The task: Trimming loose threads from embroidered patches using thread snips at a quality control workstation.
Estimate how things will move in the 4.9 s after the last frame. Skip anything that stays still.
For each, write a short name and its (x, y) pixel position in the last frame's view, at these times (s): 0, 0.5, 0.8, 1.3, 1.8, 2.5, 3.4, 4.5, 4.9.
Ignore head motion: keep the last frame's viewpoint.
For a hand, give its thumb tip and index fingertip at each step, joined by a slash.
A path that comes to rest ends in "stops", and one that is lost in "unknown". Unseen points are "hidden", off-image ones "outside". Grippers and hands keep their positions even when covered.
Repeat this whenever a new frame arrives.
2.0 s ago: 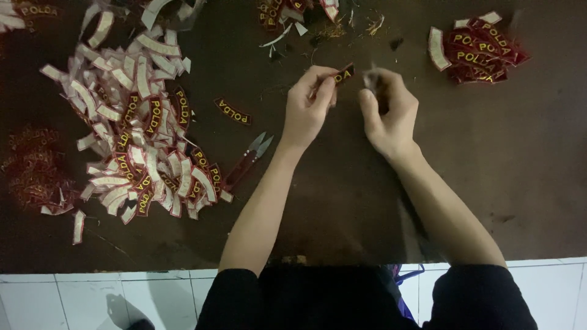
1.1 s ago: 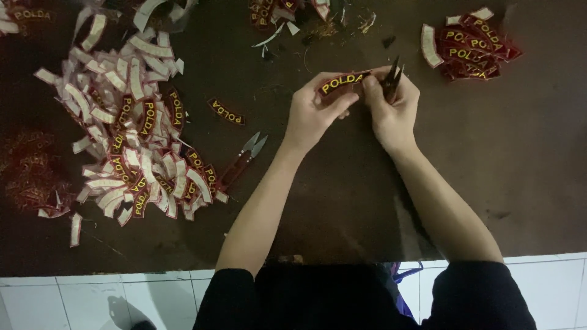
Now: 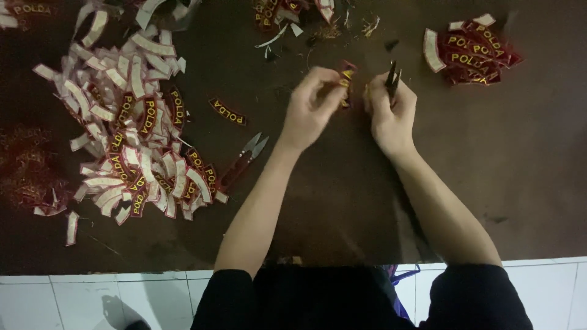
maroon POLDA embroidered patch: (347, 83) (334, 81) (335, 83) (343, 84) (330, 84) (355, 86) (343, 81) (342, 69) (340, 72)
black-handled thread snips: (393, 83) (356, 94) (350, 95) (358, 100) (368, 94) (400, 76) (382, 81) (359, 92) (355, 92)
left hand: (345, 89)/(345, 82) (337, 86)/(339, 79) (338, 87)/(342, 84) (339, 91)/(347, 87) (329, 80)/(330, 77) (352, 98)/(351, 88) (331, 79)/(340, 78) (329, 77)/(334, 72) (327, 79)/(331, 78)
right hand: (372, 82)/(367, 101) (343, 100)/(355, 106) (341, 106)/(348, 117) (342, 104)/(351, 119) (353, 91)/(353, 98) (367, 80)/(368, 79) (358, 89)/(358, 83) (345, 94)/(361, 86) (345, 96)/(358, 88)

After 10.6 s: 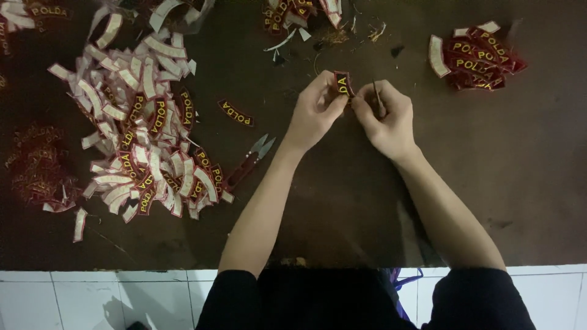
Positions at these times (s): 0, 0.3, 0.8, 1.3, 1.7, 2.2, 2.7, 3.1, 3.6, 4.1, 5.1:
maroon POLDA embroidered patch: (343, 87) (342, 90) (342, 89) (341, 88) (354, 108) (482, 44) stops
black-handled thread snips: (379, 101) (374, 102) (360, 101) (359, 99) (390, 96) (536, 63) (367, 91) (363, 95) (369, 92) (398, 95) (389, 92)
maroon POLDA embroidered patch: (160, 115) (160, 115) (160, 115) (160, 115) (160, 115) (160, 115) (160, 115) (157, 113) (251, 94) (362, 83) (342, 78)
left hand: (346, 98)/(347, 96) (339, 88)/(345, 88) (343, 90)/(349, 94) (339, 88)/(345, 91) (355, 97)/(359, 101) (354, 98)/(353, 120) (288, 109)/(289, 101) (158, 121)/(144, 118) (243, 105)/(247, 103) (353, 96)/(356, 93) (350, 84)/(348, 83)
right hand: (359, 100)/(361, 103) (362, 101)/(359, 100) (346, 104)/(354, 119) (353, 103)/(359, 117) (366, 93)/(369, 90) (520, 41)/(547, 35) (363, 103)/(370, 81) (360, 103)/(364, 84) (362, 102)/(368, 83) (383, 87)/(375, 80) (360, 97)/(363, 91)

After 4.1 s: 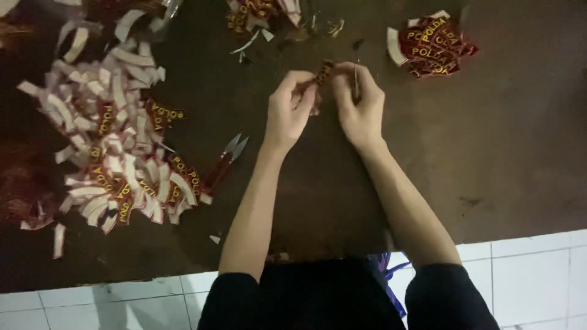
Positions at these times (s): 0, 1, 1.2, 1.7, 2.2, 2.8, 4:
black-handled thread snips: (356, 82) (349, 82) (356, 79) (344, 87) (328, 83) stops
maroon POLDA embroidered patch: (322, 75) (304, 71) (313, 72) (310, 63) (314, 56) (320, 67) (317, 57)
left hand: (314, 88)/(317, 84) (309, 76)/(308, 76) (305, 73)/(308, 74) (287, 64)/(302, 50) (294, 67)/(299, 66) (297, 66)/(305, 66) (299, 69)/(304, 69)
right hand: (340, 76)/(334, 71) (323, 88)/(326, 83) (333, 84)/(332, 85) (331, 86)/(341, 72) (320, 85)/(325, 77) (314, 89)/(321, 80) (316, 88)/(326, 79)

